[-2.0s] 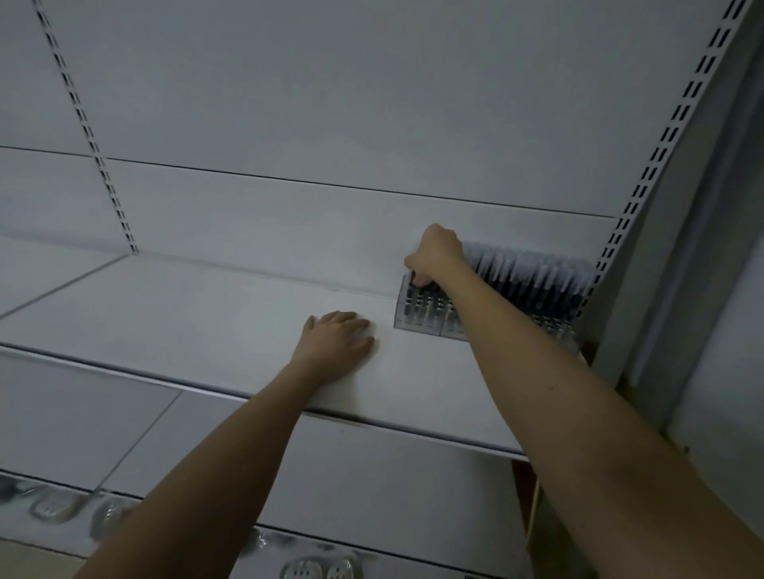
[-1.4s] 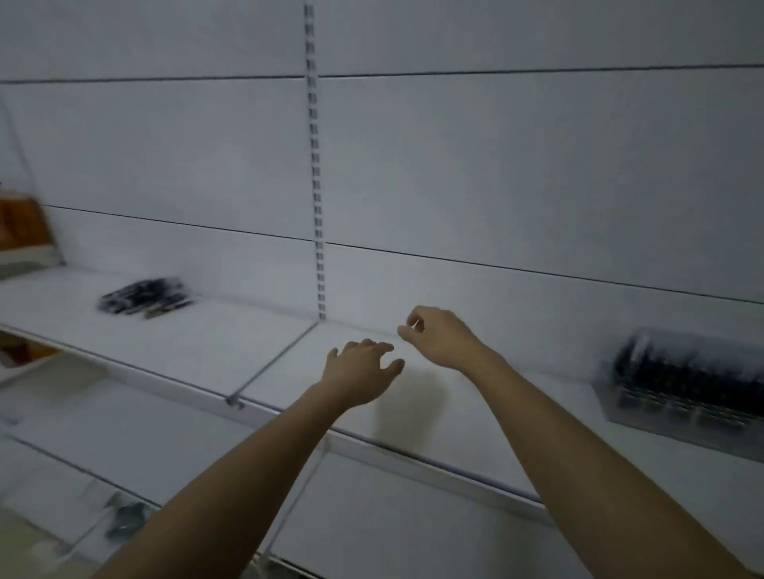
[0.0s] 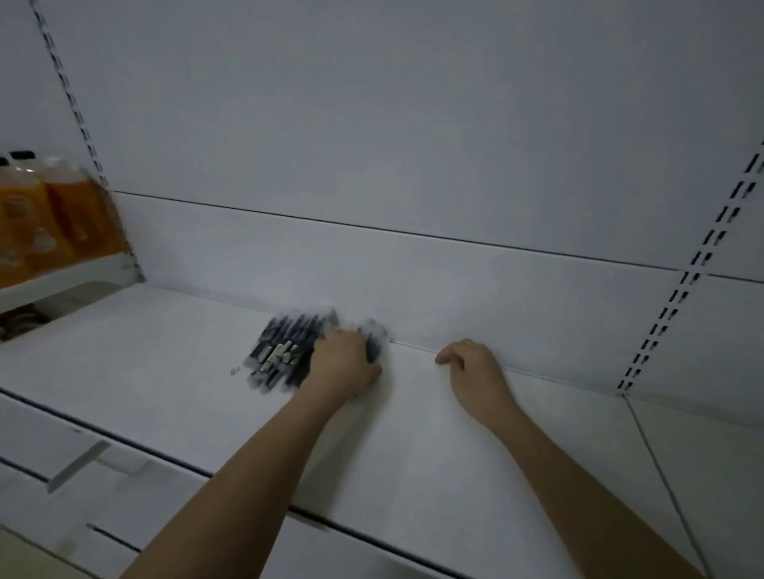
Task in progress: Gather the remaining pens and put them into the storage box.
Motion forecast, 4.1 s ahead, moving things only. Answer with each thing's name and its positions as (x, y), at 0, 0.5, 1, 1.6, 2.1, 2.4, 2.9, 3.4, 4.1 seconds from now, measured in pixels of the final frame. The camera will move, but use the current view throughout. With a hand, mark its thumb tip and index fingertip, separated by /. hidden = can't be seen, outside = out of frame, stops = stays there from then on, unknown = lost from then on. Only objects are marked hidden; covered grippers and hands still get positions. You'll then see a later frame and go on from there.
bunch of black pens: (356, 346) (390, 314) (459, 343) hidden hidden outside outside hidden hidden
left hand: (375, 362)/(353, 362) (445, 333)/(437, 317) (489, 358)/(486, 349) outside outside outside outside outside outside
right hand: (462, 367)/(438, 367) (410, 299)/(427, 261) (467, 294)/(480, 253) outside outside outside outside outside outside

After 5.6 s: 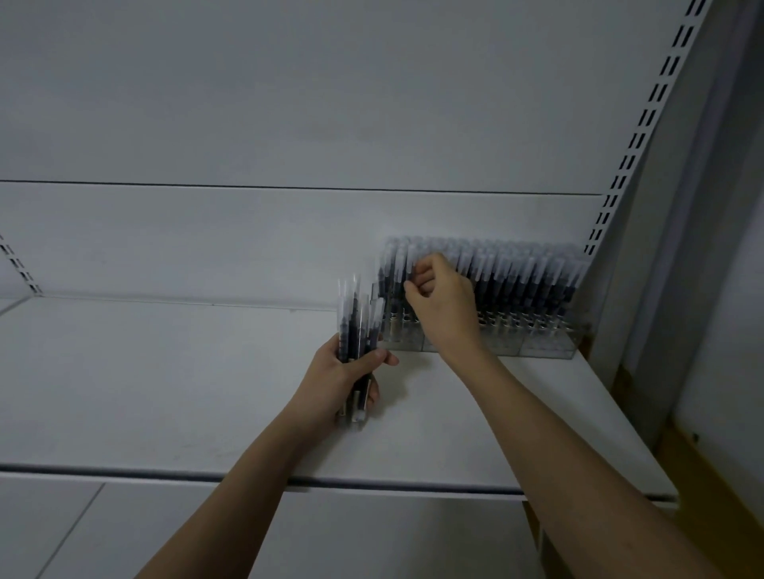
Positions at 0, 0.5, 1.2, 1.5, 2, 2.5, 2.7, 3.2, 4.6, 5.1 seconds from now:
bunch of black pens: (357, 350) (373, 346) (377, 352) (374, 351) (374, 353) (375, 352) (378, 352) stops
black pen with clear cap: hidden hidden (409, 347) (440, 288) (429, 277) (422, 293) hidden hidden hidden hidden
black pen with clear cap: hidden hidden hidden hidden hidden hidden hidden (397, 337) (456, 269) (434, 292)
left hand: (383, 348)/(381, 342) (399, 345)/(398, 342) (407, 352)/(403, 345) (399, 345)/(396, 342) (401, 345)/(396, 343) (402, 343)/(398, 343) (404, 348)/(400, 345) (403, 344)/(405, 357) (399, 345)/(397, 355) (397, 344)/(397, 350)
right hand: (408, 279)/(416, 272) (417, 292)/(427, 286) (415, 328)/(412, 331) (447, 270)/(448, 272) (428, 255)/(435, 255) (417, 291)/(426, 286) (430, 291)/(439, 284) (410, 330)/(399, 336) (466, 244)/(472, 239) (433, 285)/(440, 282)

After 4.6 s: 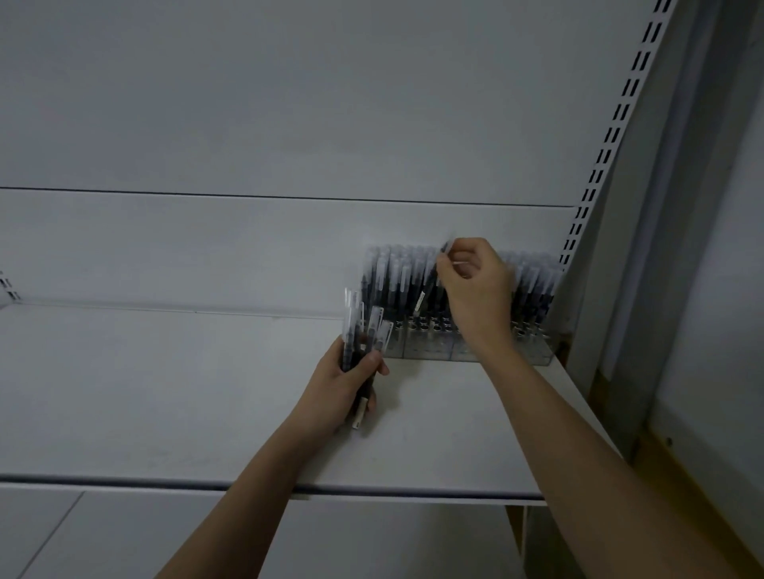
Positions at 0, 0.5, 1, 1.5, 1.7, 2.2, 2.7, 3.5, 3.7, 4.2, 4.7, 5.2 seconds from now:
bunch of black pens: (362, 355) (361, 358) (362, 360) (365, 362) (368, 359) (362, 359) (363, 358) (375, 358) (393, 352) (391, 345) (395, 345) (402, 346)
black pen with clear cap: (432, 277) (413, 299) hidden hidden hidden hidden hidden hidden hidden hidden hidden hidden
black pen with clear cap: hidden hidden hidden (378, 376) (386, 370) (434, 303) (434, 287) hidden hidden hidden hidden hidden
black pen with clear cap: hidden hidden hidden hidden hidden hidden hidden (391, 365) (409, 362) (459, 287) (444, 298) hidden
left hand: (376, 351)/(375, 362) (375, 350)/(375, 356) (376, 353)/(381, 354) (384, 358)/(388, 354) (387, 362)/(393, 351) (374, 354)/(380, 356) (374, 353)/(380, 354) (388, 352)/(400, 356) (407, 352)/(418, 360) (407, 342)/(417, 338) (409, 344)/(419, 341) (419, 348)/(430, 343)
right hand: (442, 253)/(448, 248) (412, 293)/(419, 289) (391, 339)/(386, 345) (387, 347)/(384, 355) (398, 343)/(395, 347) (457, 278)/(460, 280) (440, 256)/(449, 257) (411, 340)/(406, 339) (420, 334)/(420, 333) (481, 256)/(486, 248) (449, 276)/(453, 272) (448, 328)/(446, 325)

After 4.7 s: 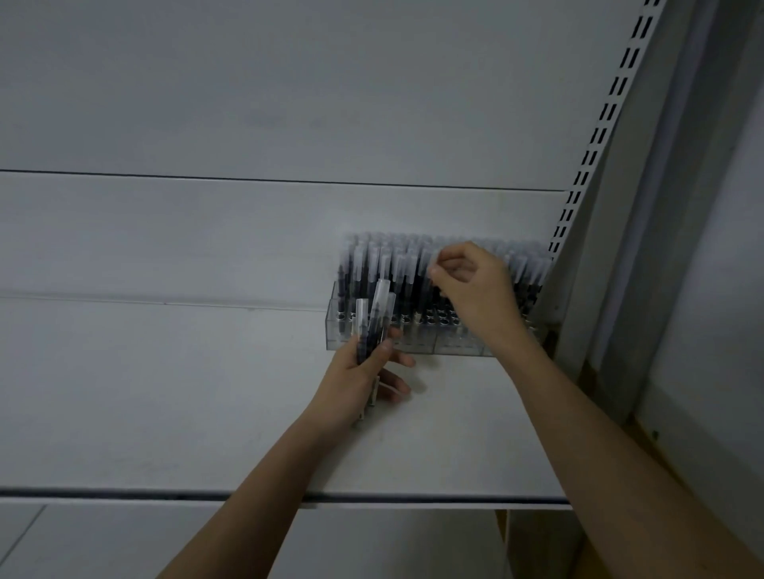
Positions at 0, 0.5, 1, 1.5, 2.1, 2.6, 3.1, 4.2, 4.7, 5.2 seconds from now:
bunch of black pens: (372, 340) (380, 341) (398, 346) (408, 348) (399, 339) (404, 336) (405, 339) (402, 336) (400, 341) (406, 348)
black pen with clear cap: hidden hidden hidden (425, 352) (465, 279) (440, 287) hidden hidden hidden hidden
black pen with clear cap: hidden hidden hidden hidden hidden hidden hidden (474, 270) (445, 294) hidden
left hand: (387, 340)/(399, 335) (398, 344)/(410, 338) (415, 346)/(426, 347) (425, 353)/(438, 355) (417, 342)/(426, 331) (420, 341)/(428, 332) (421, 345)/(437, 350) (409, 337)/(423, 345) (412, 335)/(413, 346) (419, 344)/(434, 354)
right hand: (431, 266)/(436, 262) (430, 322)/(427, 319) (447, 333)/(439, 335) (440, 335)/(433, 328) (476, 256)/(483, 250) (438, 270)/(447, 263) (440, 310)/(437, 312) (481, 245)/(487, 236) (441, 288)/(452, 278) (432, 329)/(425, 337)

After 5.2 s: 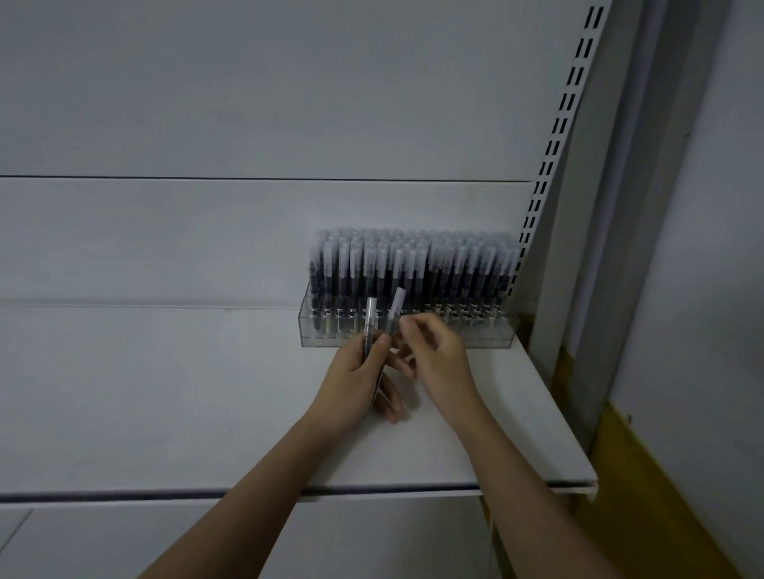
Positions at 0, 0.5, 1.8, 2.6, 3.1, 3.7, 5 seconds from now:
black pen with clear cap: (388, 334) (418, 324) (440, 268) hidden hidden hidden hidden
black pen with clear cap: hidden hidden hidden (395, 357) (456, 287) (449, 289) hidden
left hand: (389, 336)/(405, 345) (404, 347)/(412, 350) (380, 329)/(388, 330) (398, 345)/(412, 342) (424, 376)/(423, 351) (436, 386)/(430, 355) outside
right hand: (402, 321)/(396, 329) (419, 316)/(408, 324) (437, 252)/(442, 247) (399, 332)/(396, 336) (468, 258)/(467, 262) (447, 273)/(453, 274) outside

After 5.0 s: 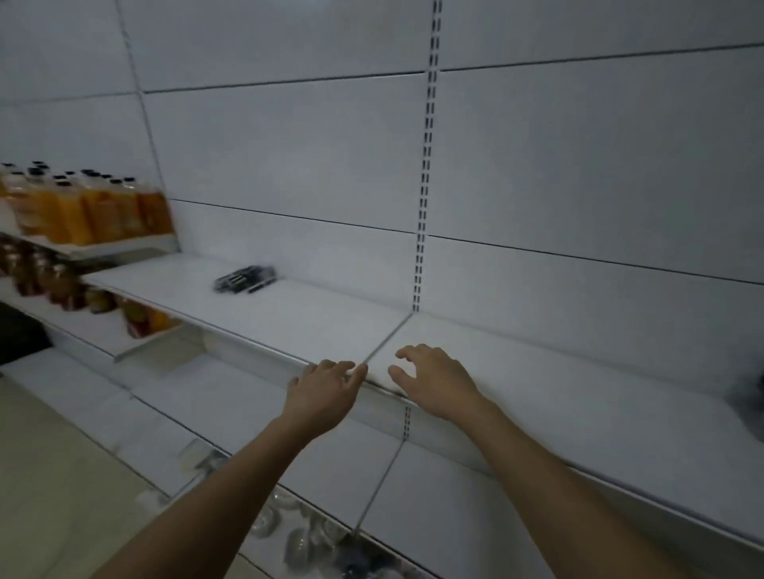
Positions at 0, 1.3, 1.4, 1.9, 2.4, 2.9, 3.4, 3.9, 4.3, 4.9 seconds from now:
bunch of black pens: (252, 279) (237, 262) (235, 264) (237, 258) (228, 250) (321, 257) (572, 356) outside outside outside
left hand: (361, 366)/(357, 365) (257, 284)/(248, 276) (257, 284)/(247, 277) (264, 286)/(257, 281) (271, 279)/(275, 269) (364, 284)/(359, 283) (631, 416)/(609, 406) outside outside outside
right hand: (390, 363)/(396, 352) (279, 289)/(283, 287) (279, 290)/(282, 288) (268, 254)/(289, 254) (242, 250)/(277, 234) (375, 264)/(403, 266) (698, 430)/(726, 432) outside outside outside

